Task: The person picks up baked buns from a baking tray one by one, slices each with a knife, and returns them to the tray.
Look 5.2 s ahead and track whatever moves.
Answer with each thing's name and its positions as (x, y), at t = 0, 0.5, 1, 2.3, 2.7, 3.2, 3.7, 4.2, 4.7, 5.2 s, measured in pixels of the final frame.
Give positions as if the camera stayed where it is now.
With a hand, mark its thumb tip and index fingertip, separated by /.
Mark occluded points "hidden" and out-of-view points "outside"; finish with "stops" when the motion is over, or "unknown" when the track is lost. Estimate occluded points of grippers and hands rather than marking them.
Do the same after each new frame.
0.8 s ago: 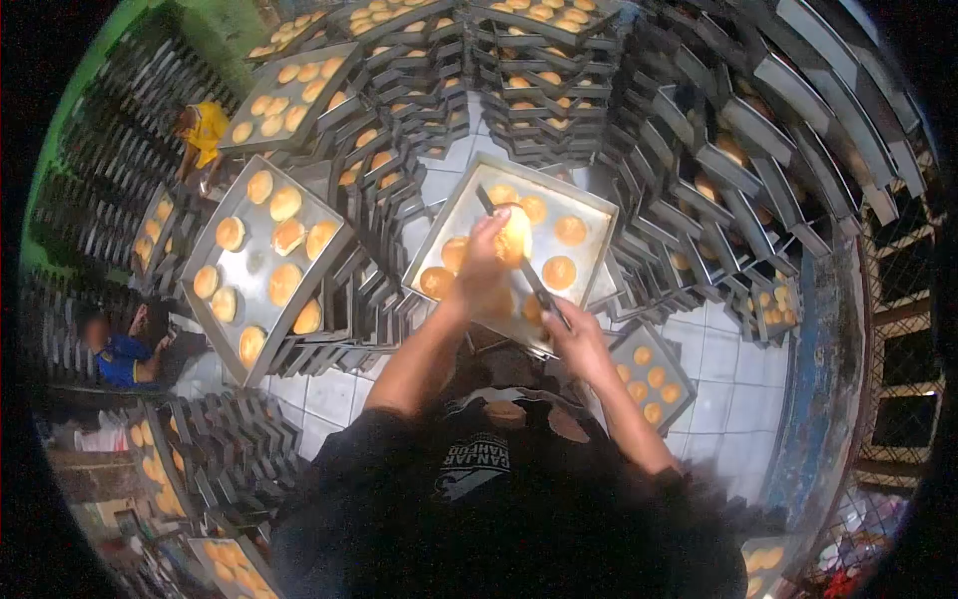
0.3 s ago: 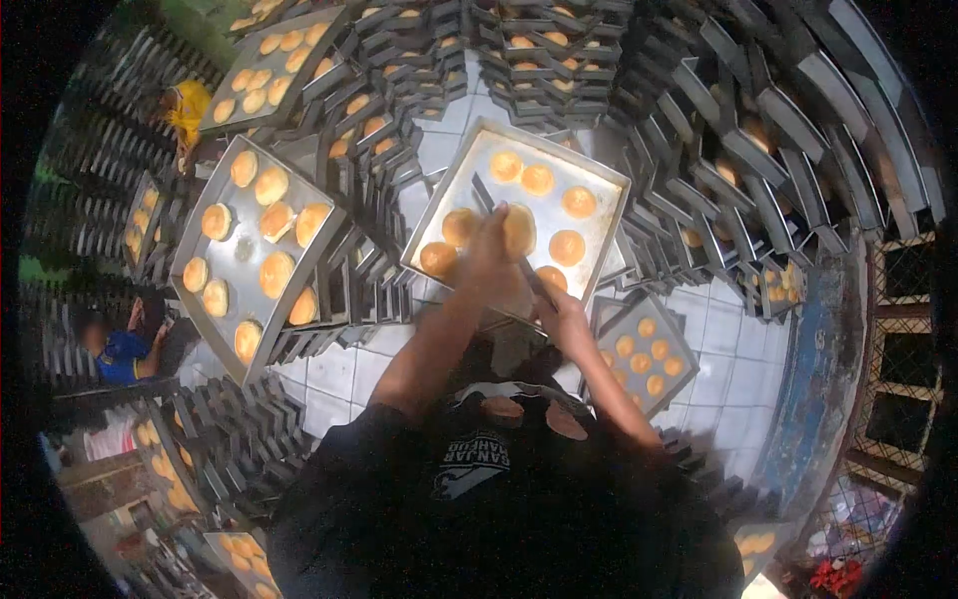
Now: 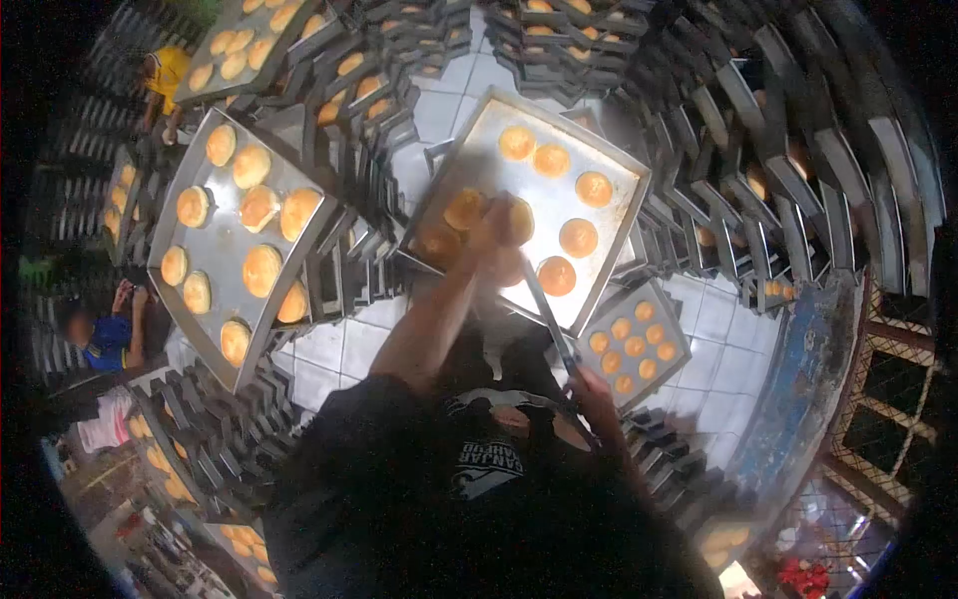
long knife: (548, 317) (550, 312) (570, 307) (610, 258) (613, 259) (631, 266) (625, 266) (631, 283) (613, 284) (596, 284)
golden baked bun: (557, 276) (557, 276) (557, 276) (544, 198) (556, 179) (584, 194) (597, 240) (610, 257) (596, 244) (589, 245)
left hand: (506, 196)/(505, 192) (475, 214)/(485, 197) (483, 222)/(489, 189) (505, 167)/(543, 168) (523, 141)/(559, 144) (576, 155)/(587, 162) (605, 210)/(610, 210) (617, 221)/(622, 223) (595, 215)/(608, 224) (573, 212)/(601, 229)
right hand: (569, 380)/(566, 369) (568, 376)/(567, 360) (583, 371)/(581, 359) (621, 346)/(626, 310) (620, 345)/(633, 309) (640, 352)/(648, 319) (636, 346)/(643, 312) (638, 341)/(641, 308) (620, 337)/(620, 309) (600, 337)/(601, 314)

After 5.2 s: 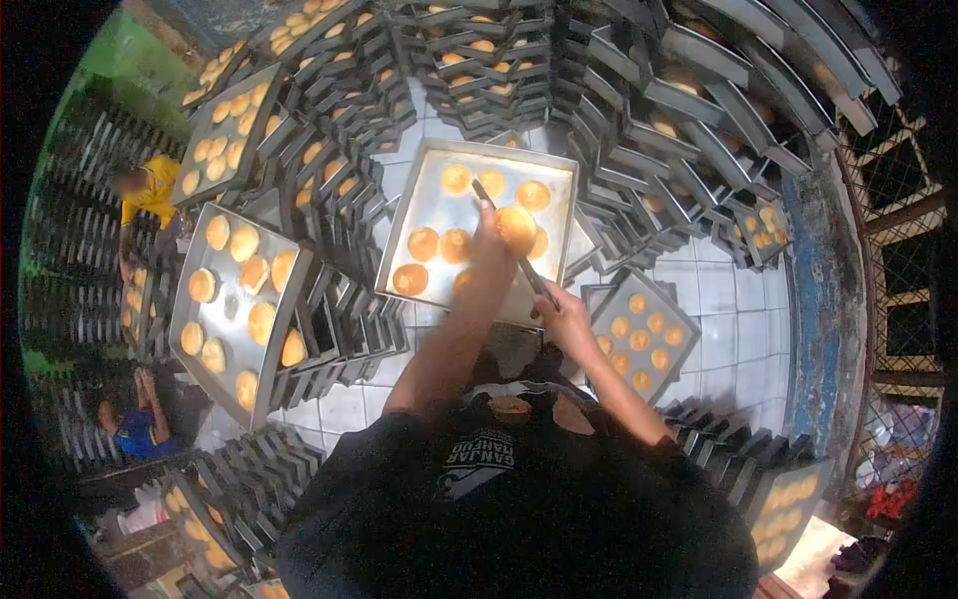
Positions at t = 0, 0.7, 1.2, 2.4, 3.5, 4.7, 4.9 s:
long knife: (519, 255) (578, 337) (569, 311) (522, 199) (527, 191) (535, 238) (531, 227)
golden baked bun: (515, 231) (531, 290) stops
golden baked bun: (534, 241) (534, 241) (534, 241) (473, 179) (508, 198) (508, 215) (516, 215)
left hand: (482, 203)/(513, 210) (482, 289)/(468, 269) (480, 284)/(467, 261) (441, 161)/(463, 156) (486, 166)/(504, 165) (491, 180)/(512, 190) (490, 179)/(515, 189)
right hand: (538, 299)/(535, 280) (594, 381)/(592, 371) (590, 355)/(589, 339) (555, 274)/(562, 243) (556, 256)/(560, 226) (570, 294)/(567, 268) (560, 275)/(558, 248)

